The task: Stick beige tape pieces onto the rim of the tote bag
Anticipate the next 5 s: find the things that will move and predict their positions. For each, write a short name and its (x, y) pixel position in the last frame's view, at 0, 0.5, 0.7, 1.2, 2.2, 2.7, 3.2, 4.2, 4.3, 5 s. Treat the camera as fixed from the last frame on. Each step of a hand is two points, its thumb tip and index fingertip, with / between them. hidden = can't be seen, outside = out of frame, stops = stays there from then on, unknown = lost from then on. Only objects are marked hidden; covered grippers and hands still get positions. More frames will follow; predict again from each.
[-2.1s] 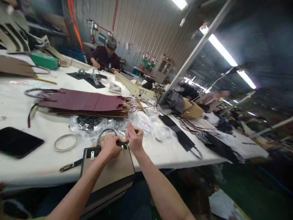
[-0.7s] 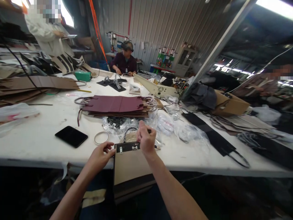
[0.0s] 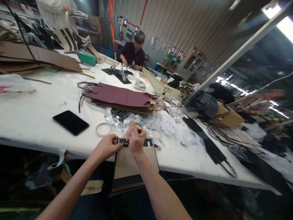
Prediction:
beige and black tote bag: (134, 163) (135, 164) (134, 165) (134, 166) (133, 165) (134, 164) (135, 166) (139, 154) (139, 150) (139, 165)
flat dark metal tool: (135, 134) (129, 136) (133, 132) (124, 130) (129, 130) (131, 138) (130, 140) (169, 140) (170, 141) (175, 150)
right hand: (132, 122)/(131, 137) (126, 125)/(128, 140) (131, 120)/(132, 135) (121, 113)/(126, 121) (133, 107)/(136, 120) (128, 124)/(127, 138) (126, 125)/(126, 139) (170, 137)/(172, 140) unknown

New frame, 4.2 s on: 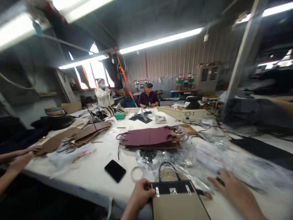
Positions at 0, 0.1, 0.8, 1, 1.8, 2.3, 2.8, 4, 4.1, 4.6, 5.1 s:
beige and black tote bag: (178, 205) (176, 199) outside outside outside outside outside outside outside outside outside
flat dark metal tool: (222, 182) (224, 184) (240, 199) stops
long beige tape strip: (110, 208) (110, 208) (110, 208) (110, 208) outside outside (104, 219) (167, 218) (158, 216) (149, 204) (149, 204)
left hand: (155, 193)/(152, 189) (154, 193)/(151, 189) (158, 193)/(155, 187) (162, 194)/(159, 190) outside (106, 204)/(109, 207) (108, 204)/(111, 207) (180, 199)/(177, 219) (179, 196)/(171, 214) (176, 194)/(167, 200) (175, 195)/(167, 199)

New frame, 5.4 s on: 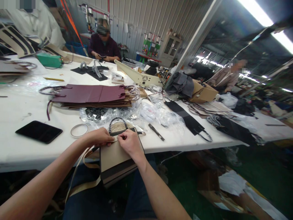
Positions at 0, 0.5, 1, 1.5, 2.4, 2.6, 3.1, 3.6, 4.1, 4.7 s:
long beige tape strip: (87, 153) (92, 163) (66, 161) (47, 163) (37, 171) (53, 167) (42, 176) (98, 164) (106, 163) (105, 158)
left hand: (115, 141)/(109, 146) (117, 145)/(110, 151) (59, 140)/(66, 136) (50, 142)/(63, 130) (47, 144)/(56, 136) (54, 145)/(59, 135) (58, 151)/(61, 157) (105, 166)/(98, 174) (112, 160)/(112, 169) (109, 149)/(112, 155)
right hand: (120, 136)/(119, 137) (120, 137)/(119, 139) (116, 145)/(115, 136) (29, 185)/(37, 179) (40, 182)/(55, 163) (47, 171)/(49, 175) (63, 177)/(71, 184) (107, 155)/(107, 157) (114, 151)/(114, 154) (108, 137)/(107, 140)

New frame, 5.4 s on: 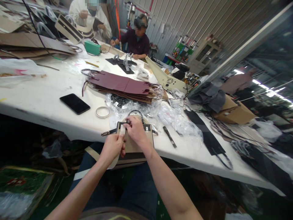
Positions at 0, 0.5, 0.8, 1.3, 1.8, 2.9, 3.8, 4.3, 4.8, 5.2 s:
long beige tape strip: (119, 142) (120, 141) (120, 141) (119, 149) (117, 149) (149, 142) (149, 148) (151, 143) (112, 151) (63, 160)
left hand: (125, 134)/(126, 140) (126, 134)/(126, 141) (126, 134)/(126, 141) (126, 147)/(124, 156) (118, 146)/(113, 157) (151, 139)/(151, 147) (154, 136)/(156, 143) (156, 140)/(157, 145) unknown
right hand: (126, 124)/(124, 122) (124, 128)/(124, 133) (124, 128)/(125, 133) (124, 128)/(124, 132) (129, 142)/(129, 132) (152, 130)/(150, 132) (150, 127)/(148, 124) (150, 132)/(150, 135) (148, 129)/(148, 129) (148, 129)/(148, 130)

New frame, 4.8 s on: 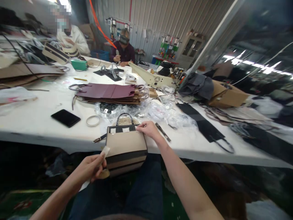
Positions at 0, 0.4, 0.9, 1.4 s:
long beige tape strip: (97, 155) (48, 172) (48, 163) (66, 144)
right hand: (136, 129)/(137, 130) (136, 129)/(136, 130) (135, 128)/(136, 129) (135, 141)/(138, 137)

